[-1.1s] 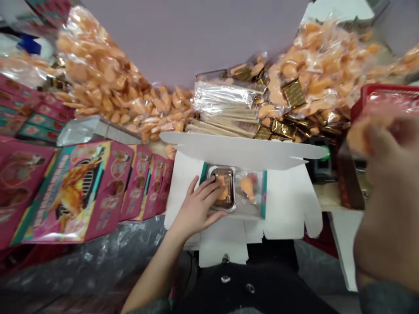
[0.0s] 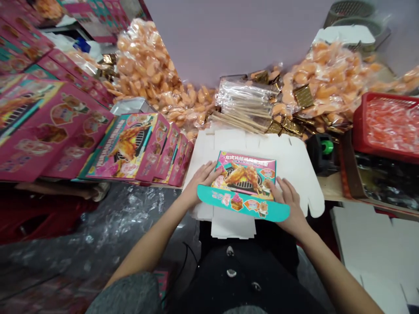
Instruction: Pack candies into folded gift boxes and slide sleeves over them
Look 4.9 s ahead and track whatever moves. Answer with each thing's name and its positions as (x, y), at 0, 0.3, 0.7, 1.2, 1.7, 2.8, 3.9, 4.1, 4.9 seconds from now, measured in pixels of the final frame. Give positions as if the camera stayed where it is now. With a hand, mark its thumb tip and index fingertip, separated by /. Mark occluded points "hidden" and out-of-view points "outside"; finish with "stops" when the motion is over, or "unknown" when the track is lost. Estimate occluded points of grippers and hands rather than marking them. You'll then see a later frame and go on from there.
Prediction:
pink and teal printed gift box: (244, 181) (250, 165) (246, 161) (248, 162) (247, 158) (254, 165) stops
left hand: (216, 188)/(221, 172) (226, 178)/(224, 150) (227, 167)/(221, 149) (216, 151)/(213, 140) (217, 153)/(216, 134) (253, 175)/(269, 157) (262, 176)/(266, 174) (263, 177)/(272, 170) (265, 176)/(268, 151)
right hand: (268, 202)/(270, 183) (275, 181)/(275, 163) (292, 138)/(282, 138) (274, 169)/(281, 153) (272, 169)/(281, 152) (337, 171)/(333, 168) (284, 169)/(287, 149) (278, 168)/(284, 148) (338, 167)/(343, 165)

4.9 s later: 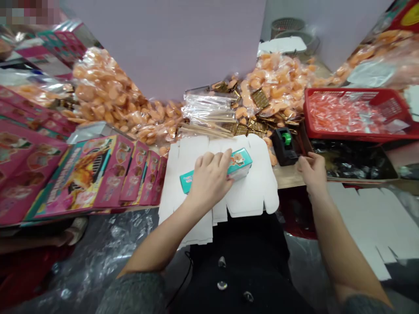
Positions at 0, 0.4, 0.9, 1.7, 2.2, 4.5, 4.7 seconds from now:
pink and teal printed gift box: (217, 171) (220, 168) (217, 174) (220, 174) (192, 190) (81, 183) (90, 180)
left hand: (229, 178)/(227, 155) (215, 180)/(213, 158) (195, 190)/(202, 183) (209, 188)/(204, 182) (180, 227)/(153, 215) unknown
right hand: (297, 157)/(302, 155) (299, 151)/(298, 157) (262, 183)/(260, 172) (217, 198)/(227, 174) (248, 196)/(251, 178) (86, 139)/(110, 154) (100, 142)/(111, 148)

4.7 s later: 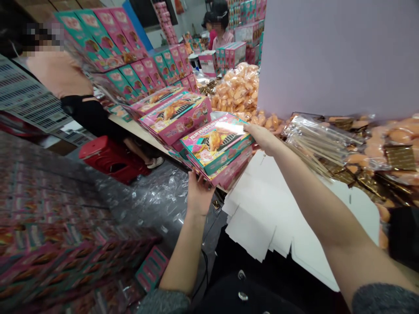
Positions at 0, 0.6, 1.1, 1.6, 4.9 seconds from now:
pink and teal printed gift box: (217, 146) (297, 124) (274, 153) (228, 160) (232, 162)
bunch of pink gift boxes: (226, 172) (220, 157) (213, 119) (215, 138) (217, 138)
white and teal folding box blank: (295, 212) (295, 212) (295, 212) (295, 212) (339, 214)
left hand: (197, 168)/(203, 167) (201, 168)/(205, 165) (174, 154)/(194, 144) (191, 149)/(198, 149) (289, 181)/(290, 177)
right hand: (241, 126)/(239, 131) (328, 128)/(321, 125) (296, 140)/(294, 141) (259, 130)/(245, 136) (305, 200)/(300, 183)

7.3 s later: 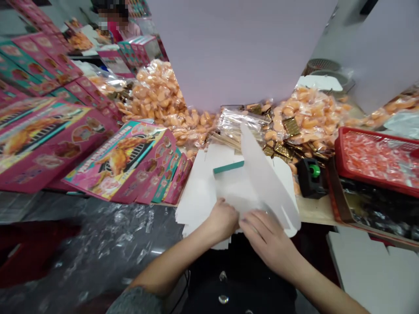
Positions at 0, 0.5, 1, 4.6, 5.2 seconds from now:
white and teal folding box blank: (245, 186) (239, 194) (242, 188) (245, 185) (240, 187)
wrapped wooden skewer: hidden hidden (244, 191) (251, 204) (251, 204)
left hand: (237, 225)/(234, 222) (245, 223)/(252, 209) (253, 224)/(255, 221) (238, 214)/(235, 209) (234, 220)/(234, 199)
right hand: (261, 237)/(249, 234) (272, 119)/(268, 118) (268, 224)/(262, 213) (264, 187)/(262, 177) (294, 124)/(297, 125)

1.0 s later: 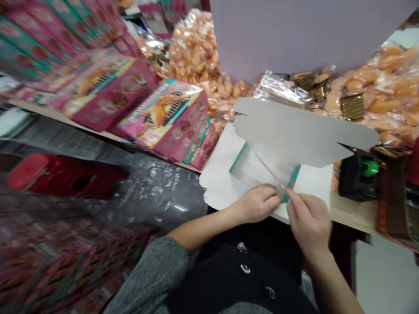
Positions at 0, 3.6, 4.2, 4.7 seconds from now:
wrapped wooden skewer: (270, 172) (273, 186) stops
left hand: (275, 205)/(276, 203) (262, 191)/(258, 186) (254, 196)/(257, 177) (241, 180)/(238, 157)
right hand: (292, 209)/(287, 197) (293, 172)/(292, 163) (360, 101)/(363, 104) unknown

